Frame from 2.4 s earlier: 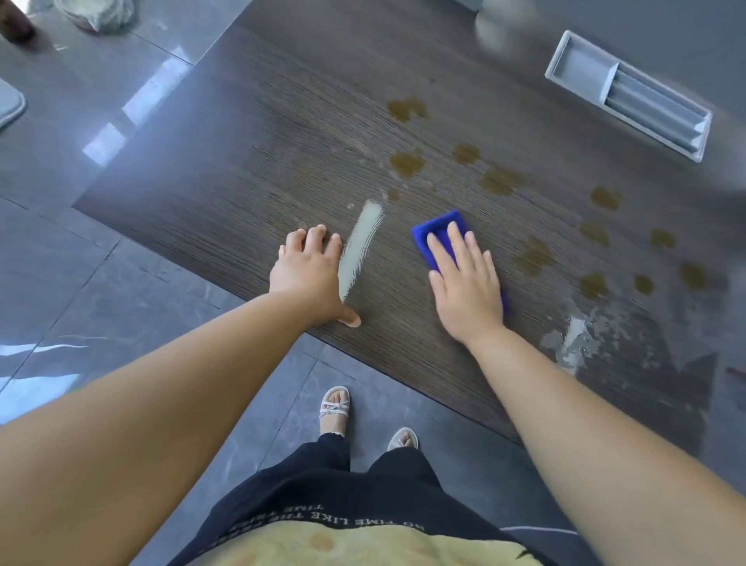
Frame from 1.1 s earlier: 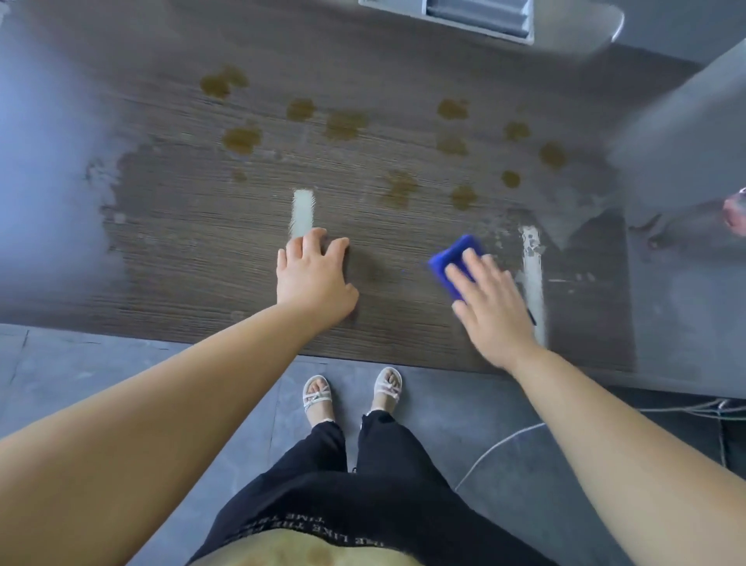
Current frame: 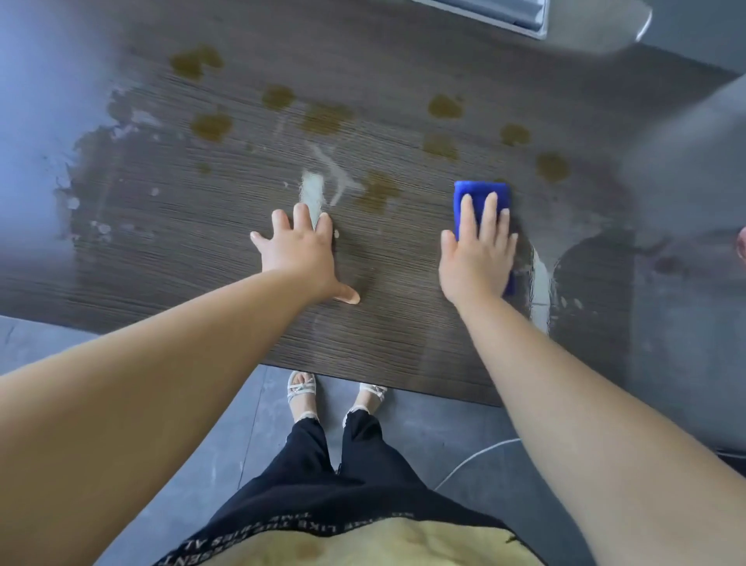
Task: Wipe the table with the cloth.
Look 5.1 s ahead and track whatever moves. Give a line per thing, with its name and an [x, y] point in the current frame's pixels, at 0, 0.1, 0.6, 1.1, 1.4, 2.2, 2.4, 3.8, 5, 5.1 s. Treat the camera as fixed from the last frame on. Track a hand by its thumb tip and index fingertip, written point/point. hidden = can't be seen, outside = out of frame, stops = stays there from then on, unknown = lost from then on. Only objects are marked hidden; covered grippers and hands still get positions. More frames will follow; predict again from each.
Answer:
blue cloth: [484, 226] [431, 230] [403, 221] [371, 199] [428, 190] [477, 255] [513, 218] [592, 217] [519, 217] [539, 221]
left hand: [362, 298]/[323, 217] [362, 299]/[323, 218] [363, 298]/[323, 218] [361, 297]/[322, 217] [362, 297]/[322, 219] [369, 289]/[329, 214] [427, 277]/[392, 193] [463, 271]/[423, 179] stops
right hand: [447, 232]/[470, 197] [400, 247]/[411, 210] [375, 244]/[381, 203] [351, 224]/[345, 186] [402, 207]/[405, 169] [459, 281]/[450, 246] [481, 223]/[499, 189] [566, 220]/[579, 190] [498, 239]/[492, 206] [522, 242]/[512, 212]

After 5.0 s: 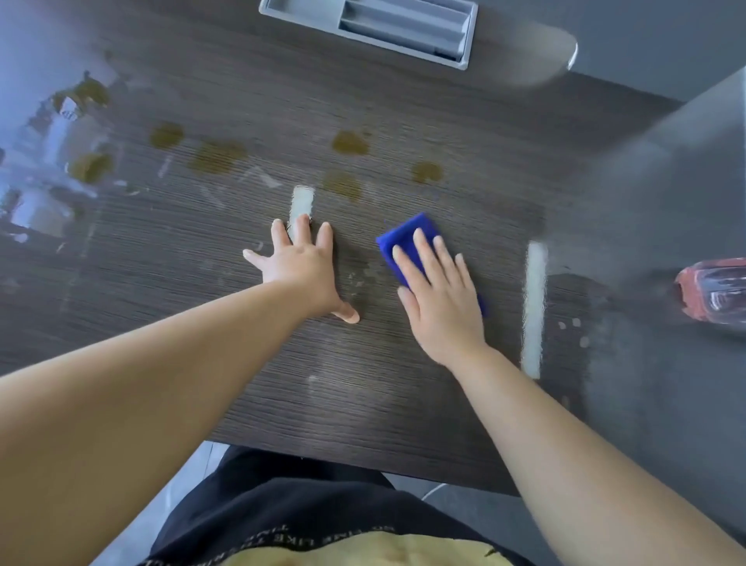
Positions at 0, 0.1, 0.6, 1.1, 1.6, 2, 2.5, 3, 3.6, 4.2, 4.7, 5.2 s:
blue cloth: [425, 261] [448, 265] [468, 255] [415, 221] [417, 200] [358, 224] [378, 201] [362, 183] [393, 194] [317, 222] [262, 199] [235, 164]
left hand: [361, 320]/[325, 222] [362, 320]/[327, 223] [355, 302]/[317, 217] [300, 285]/[270, 193] [298, 282]/[268, 189] [299, 283]/[268, 190] [299, 282]/[270, 189] [301, 282]/[269, 188] [295, 274]/[254, 183] [199, 294]/[144, 220] [145, 267]/[80, 200] [139, 272]/[63, 212]
right hand: [402, 286]/[400, 248] [429, 289]/[423, 255] [444, 266]/[452, 231] [396, 237]/[395, 204] [395, 212]/[398, 179] [345, 252]/[335, 220] [362, 223]/[355, 195] [350, 207]/[337, 179] [369, 206]/[376, 167] [275, 235]/[295, 190] [224, 215]/[239, 174] [200, 179]/[213, 138]

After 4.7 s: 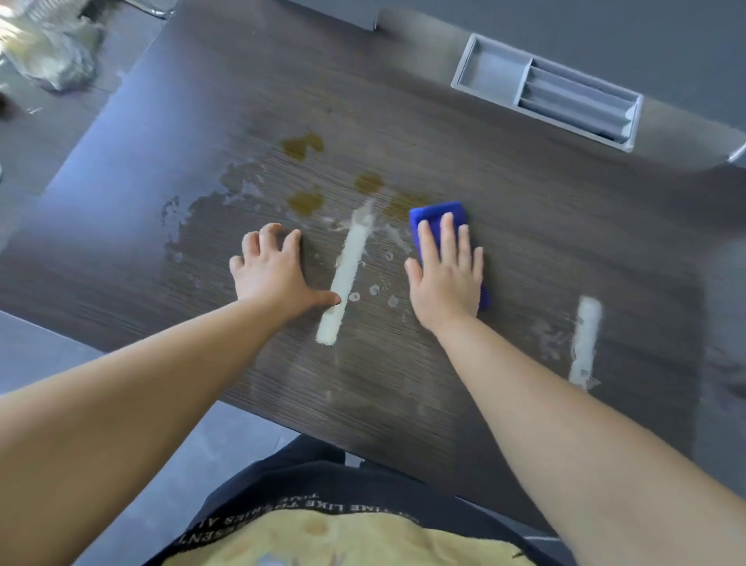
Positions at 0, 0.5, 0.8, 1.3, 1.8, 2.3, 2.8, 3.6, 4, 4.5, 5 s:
blue cloth: [445, 249] [424, 215] [449, 213] [425, 202] [415, 204] [377, 200] [358, 198] [316, 191] [330, 128] [280, 162] [273, 173]
left hand: [341, 295]/[294, 228] [334, 298]/[274, 236] [333, 292]/[274, 228] [333, 290]/[275, 225] [320, 279]/[270, 232] [247, 275]/[199, 193] [248, 275]/[202, 209] [248, 278]/[202, 206] [249, 276]/[202, 201] stops
right hand: [411, 258]/[426, 223] [391, 223]/[406, 189] [425, 222]/[433, 192] [401, 209]/[408, 180] [392, 213]/[398, 181] [358, 212]/[356, 180] [338, 214]/[333, 182] [303, 217]/[292, 191] [306, 139]/[313, 104] [261, 182]/[256, 149] [252, 196]/[247, 159]

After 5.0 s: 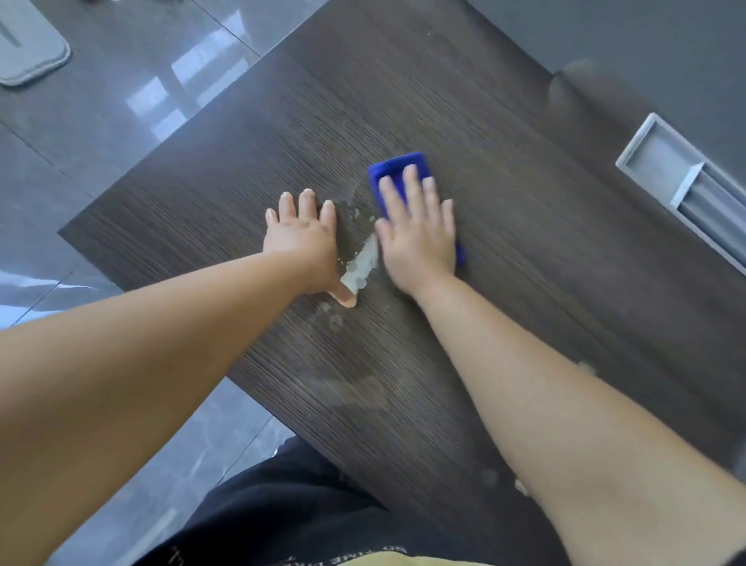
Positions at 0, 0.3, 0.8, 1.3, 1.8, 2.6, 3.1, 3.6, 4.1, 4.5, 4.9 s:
blue cloth: [413, 202] [466, 246] [445, 257] [437, 288] [493, 363] [501, 532] outside [552, 540] [527, 448] [570, 374] [599, 322]
left hand: [354, 305]/[325, 200] [356, 306]/[328, 199] [283, 281]/[293, 246] [287, 317]/[307, 274] [342, 373]/[362, 329] [447, 474]/[460, 429] [478, 501]/[489, 442] [503, 495]/[511, 439] [488, 391]/[498, 354] [506, 399]/[499, 349] [514, 404]/[519, 328]
right hand: [382, 219]/[390, 177] [442, 259]/[442, 223] [416, 264]/[425, 225] [414, 307]/[409, 269] [472, 376]/[465, 338] [480, 558]/[471, 511] outside/[520, 556] outside/[520, 513] [501, 472]/[494, 426] [535, 381]/[549, 344] [568, 313]/[599, 286]

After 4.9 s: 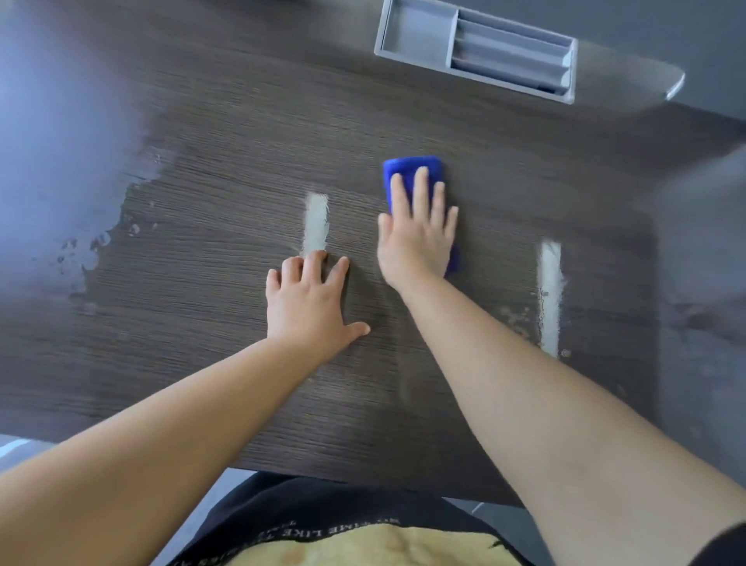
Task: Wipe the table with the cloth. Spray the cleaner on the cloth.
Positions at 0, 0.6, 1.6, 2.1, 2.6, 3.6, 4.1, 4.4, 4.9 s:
blue cloth: [418, 205] [402, 163] [640, 210] [654, 258] [669, 330] [568, 418] [509, 410] [589, 349] [519, 433]
left hand: [372, 319]/[346, 249] [378, 315]/[359, 257] [574, 345]/[564, 298] [589, 363]/[579, 306] [607, 394]/[604, 334] [525, 418]/[520, 371] [452, 413]/[452, 367] [439, 409]/[430, 360] [488, 416]/[491, 367]
right hand: [388, 212]/[402, 173] [384, 180]/[376, 144] [617, 221]/[622, 186] [631, 274]/[635, 238] [648, 348]/[645, 313] [547, 454]/[543, 408] [487, 447]/[480, 399] [561, 353]/[579, 316] [556, 447]/[550, 416]

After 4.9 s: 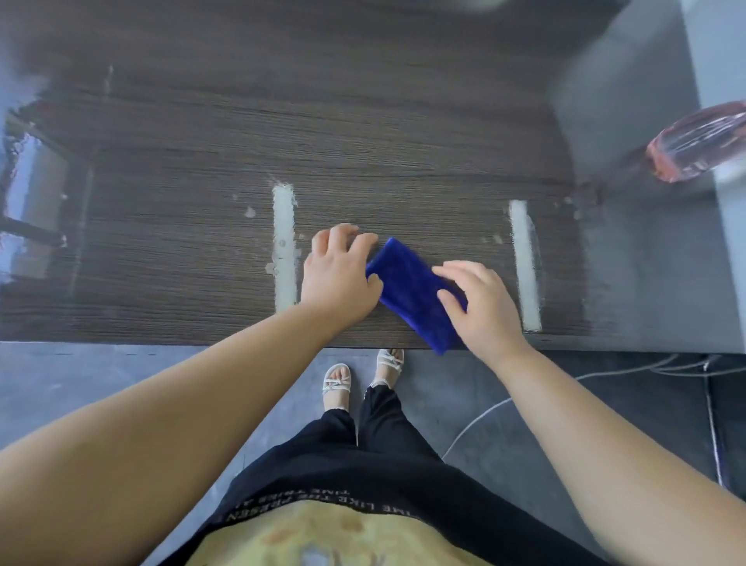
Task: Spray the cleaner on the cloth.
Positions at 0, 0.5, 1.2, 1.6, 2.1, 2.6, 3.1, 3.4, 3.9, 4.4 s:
blue cloth: [414, 293] [423, 305] [549, 263] [650, 195] [590, 233] [570, 248] [602, 227] stops
pink spray bottle with red trigger: [709, 137] [709, 137] [709, 137] [709, 137] [709, 137] [709, 137] [709, 137] [709, 137] [728, 161] [712, 239]
left hand: [370, 268]/[372, 229] [403, 260]/[411, 249] [545, 208]/[543, 210] [625, 143]/[626, 146] [555, 219]/[569, 216] [552, 224]/[549, 197] [581, 208]/[574, 173] [582, 215]/[562, 180] [578, 229]/[565, 172] [574, 233]/[564, 173]
right hand: [441, 292]/[435, 269] [452, 303]/[458, 294] [622, 261]/[618, 258] [703, 198]/[705, 191] [631, 254]/[625, 244] [596, 249]/[596, 236] [655, 214]/[666, 208] [719, 127]/outside outside [743, 154]/[727, 137]

